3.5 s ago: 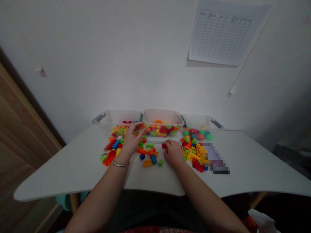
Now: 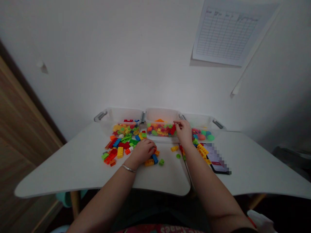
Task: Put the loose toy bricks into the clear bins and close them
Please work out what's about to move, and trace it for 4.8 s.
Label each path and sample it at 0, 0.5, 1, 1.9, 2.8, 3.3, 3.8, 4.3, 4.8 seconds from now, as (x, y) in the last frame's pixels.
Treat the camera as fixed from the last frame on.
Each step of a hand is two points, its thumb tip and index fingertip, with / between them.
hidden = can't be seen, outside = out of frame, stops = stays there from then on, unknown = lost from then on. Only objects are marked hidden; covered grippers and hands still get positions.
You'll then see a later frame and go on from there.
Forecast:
long red brick: (173, 129) (175, 119) hidden hidden hidden hidden hidden hidden hidden
yellow brick: (175, 148) (175, 148) (175, 148) (167, 150) (174, 138) (175, 116) hidden hidden hidden
right hand: (176, 123)/(173, 123) (179, 121)/(177, 117) (178, 134)/(176, 132) (168, 153)/(163, 147) (171, 139)/(175, 141) (175, 122)/(173, 117) (172, 129)/(171, 123) (176, 148)/(175, 144) (178, 155)/(172, 152)

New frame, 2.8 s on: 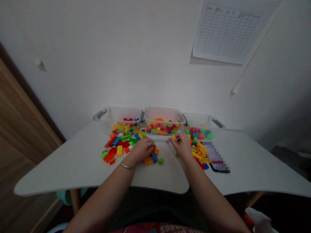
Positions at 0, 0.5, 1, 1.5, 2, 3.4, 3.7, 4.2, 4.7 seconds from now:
yellow brick: (173, 137) (175, 114) hidden hidden hidden hidden hidden hidden hidden
small green brick: (177, 155) (177, 155) (177, 155) (177, 155) (175, 152) hidden (157, 146) (149, 141) (135, 122)
left hand: (153, 147)/(156, 148) (153, 147)/(155, 148) (153, 147)/(155, 148) (153, 147)/(156, 147) (153, 147)/(156, 147) (159, 149)/(160, 150) (157, 148)/(158, 149) (151, 141)/(151, 141) (136, 122)/(135, 124)
right hand: (171, 138)/(174, 139) (174, 121)/(172, 116) (171, 128)/(170, 121) (175, 147)/(174, 143) (178, 154)/(172, 151) (159, 153)/(155, 149) (161, 153)/(155, 146) (163, 152)/(159, 147) (164, 152)/(159, 149)

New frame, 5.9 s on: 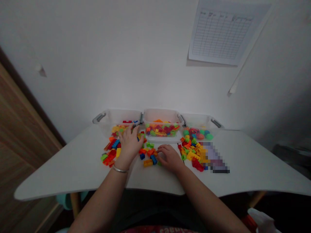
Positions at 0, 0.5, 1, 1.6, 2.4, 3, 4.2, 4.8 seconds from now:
lime green square brick: (160, 162) (163, 156) (165, 152) (170, 136) (173, 121) hidden hidden hidden
small amber brick: (155, 153) (155, 153) (155, 153) (155, 153) (155, 153) (155, 153) (160, 149) (162, 145)
left hand: (142, 134)/(139, 126) (152, 147)/(154, 146) (154, 152)/(157, 150) (153, 148)/(155, 148) (153, 148)/(154, 150) (152, 149)/(154, 150) (151, 148)/(153, 148) (147, 147)/(151, 147)
right hand: (158, 157)/(156, 153) (161, 152)/(161, 149) (163, 154)/(161, 149) (170, 139)/(168, 134) (174, 124)/(170, 119) (172, 126)/(171, 119) (161, 151)/(158, 147) (162, 147)/(160, 143)

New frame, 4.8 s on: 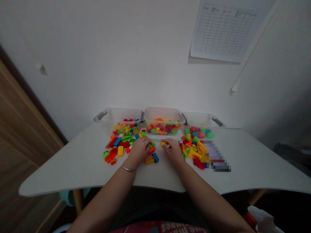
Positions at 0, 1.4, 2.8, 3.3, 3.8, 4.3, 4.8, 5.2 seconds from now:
flat orange brick: (153, 148) (153, 148) (155, 148) (161, 148) (165, 147) (168, 132) (170, 119) hidden
right hand: (164, 145)/(161, 141) (169, 126)/(166, 121) (159, 149)/(154, 148) (158, 149)/(160, 146) (163, 149)/(164, 146) (167, 134)/(164, 131) (169, 119)/(167, 117) (167, 120)/(166, 122)

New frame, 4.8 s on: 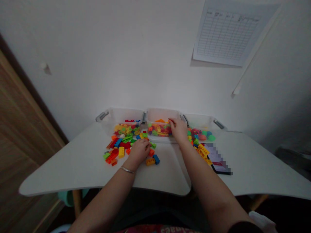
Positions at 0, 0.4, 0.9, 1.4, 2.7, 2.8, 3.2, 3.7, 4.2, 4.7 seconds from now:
orange square brick: (152, 152) (152, 152) (152, 152) (152, 152) (158, 149) (160, 147) (161, 146) (167, 131) (169, 119) hidden
right hand: (171, 121)/(169, 119) (169, 122)/(168, 123) (169, 130)/(166, 124) (159, 150)/(154, 144) (160, 148)/(157, 148) (163, 147)/(158, 146) (160, 148)/(159, 143) (166, 134)/(166, 127) (168, 121)/(166, 118) (166, 126)/(164, 123)

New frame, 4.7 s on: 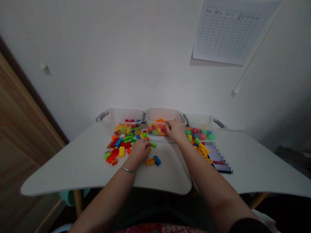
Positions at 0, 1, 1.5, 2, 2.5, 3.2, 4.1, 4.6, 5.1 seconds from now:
small lime green brick: (154, 145) (154, 145) (159, 145) (162, 145) (165, 146) (178, 121) hidden hidden hidden
right hand: (167, 125)/(164, 123) (162, 145)/(155, 141) (163, 147)/(156, 145) (161, 146)/(159, 145) (164, 148)/(163, 145) (175, 121)/(172, 118) (170, 121)/(166, 122) (175, 123)/(171, 118) (161, 149)/(156, 145)

